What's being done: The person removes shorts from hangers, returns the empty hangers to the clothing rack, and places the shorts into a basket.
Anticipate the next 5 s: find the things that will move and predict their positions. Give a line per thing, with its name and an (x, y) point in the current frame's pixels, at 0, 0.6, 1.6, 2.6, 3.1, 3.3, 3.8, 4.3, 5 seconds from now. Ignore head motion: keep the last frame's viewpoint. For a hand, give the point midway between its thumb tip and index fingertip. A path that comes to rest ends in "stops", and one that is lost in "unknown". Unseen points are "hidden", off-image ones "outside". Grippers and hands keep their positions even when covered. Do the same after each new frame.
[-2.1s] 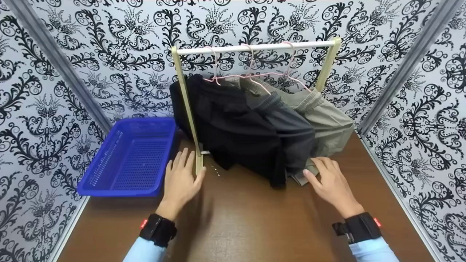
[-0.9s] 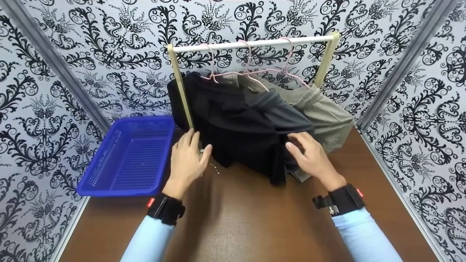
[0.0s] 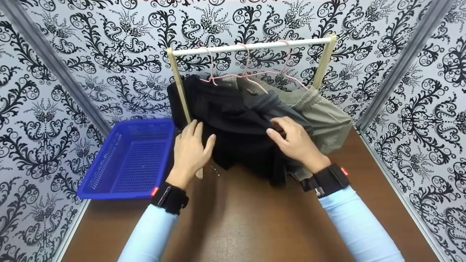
black shorts: (229, 128) (229, 128) (229, 127) (229, 124) (232, 123) (233, 125) (239, 130) (246, 139) (250, 147)
pink wire hanger: (212, 81) (212, 81) (212, 80) (219, 75) (226, 76) (230, 77) (238, 85) (245, 100) (254, 113)
right hand: (271, 127) (262, 128) (261, 123) (269, 118) (277, 120) (280, 123) (286, 133) (294, 144) (301, 155)

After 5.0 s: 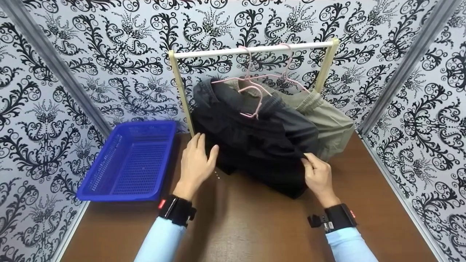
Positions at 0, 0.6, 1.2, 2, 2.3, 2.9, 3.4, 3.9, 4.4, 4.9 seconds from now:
black shorts: (250, 151) (255, 156) (258, 167) (257, 173) stops
pink wire hanger: (255, 116) (261, 126) (255, 149) (247, 166) (247, 166) (253, 155) (259, 152) (264, 150) (270, 152) (275, 154)
left hand: (211, 142) (208, 146) (209, 151) (215, 154) (212, 158) (202, 159) (199, 158) (198, 157) (198, 153) (200, 152)
right hand: (302, 159) (310, 165) (309, 173) (305, 180) (305, 180) (310, 175) (310, 177) (305, 181) (295, 177) (285, 160)

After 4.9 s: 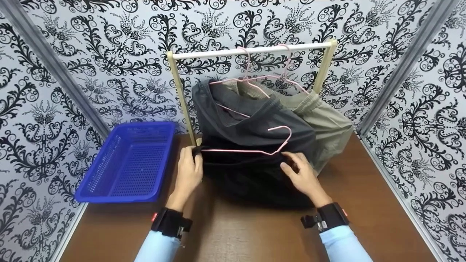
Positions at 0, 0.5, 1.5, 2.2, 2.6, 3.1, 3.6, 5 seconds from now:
pink wire hanger: (275, 155) (277, 161) (275, 170) (275, 172) (275, 171) (276, 172) stops
left hand: (199, 153) (202, 154) (205, 155) (201, 156) (199, 156) (195, 156) (189, 159) (195, 168)
right hand: (284, 160) (276, 165) (276, 174) (277, 176) (278, 176) (278, 176) (278, 173) (280, 172)

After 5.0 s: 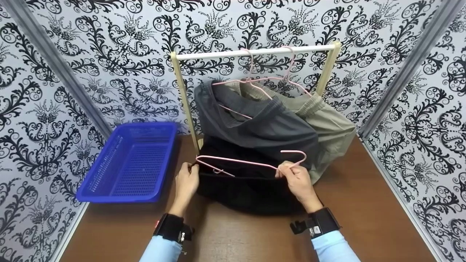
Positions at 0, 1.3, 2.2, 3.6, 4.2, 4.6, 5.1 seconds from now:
pink wire hanger: (280, 170) (280, 165) (276, 170) (269, 166) (261, 164) (258, 164) (251, 162)
left hand: (197, 168) (206, 162) (256, 163) (255, 164) (246, 162) (242, 163) (237, 162)
right hand: (282, 173) (282, 168) (279, 172) (289, 180) (298, 190) (302, 191) (304, 189)

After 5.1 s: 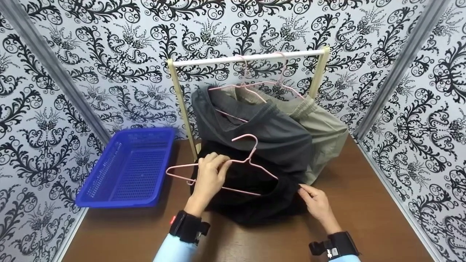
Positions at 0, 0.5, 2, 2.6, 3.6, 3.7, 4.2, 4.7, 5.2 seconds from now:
pink wire hanger: (248, 164) (242, 163) (233, 160) (231, 160) (231, 158) (232, 158) (239, 163) (247, 166) (248, 166)
left hand: (233, 164) (228, 163) (218, 160) (216, 160) (216, 159) (217, 160) (224, 163) (232, 165) (234, 164)
right hand: (300, 190) (301, 189) (307, 195) (310, 199) (311, 203) (312, 200) (312, 189) (302, 192) (303, 196)

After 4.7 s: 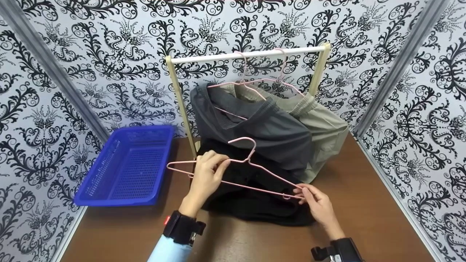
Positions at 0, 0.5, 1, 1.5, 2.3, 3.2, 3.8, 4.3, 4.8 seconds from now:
pink wire hanger: (246, 164) (248, 164) (249, 160) (250, 157) (253, 148) (255, 136) (251, 127) (259, 116) (257, 107)
left hand: (231, 163) (233, 162) (231, 160) (225, 159) (219, 162) (217, 163) stops
right hand: (302, 190) (303, 194) (305, 193) (306, 192) (309, 187) (311, 180) (309, 172) (315, 166) (313, 158)

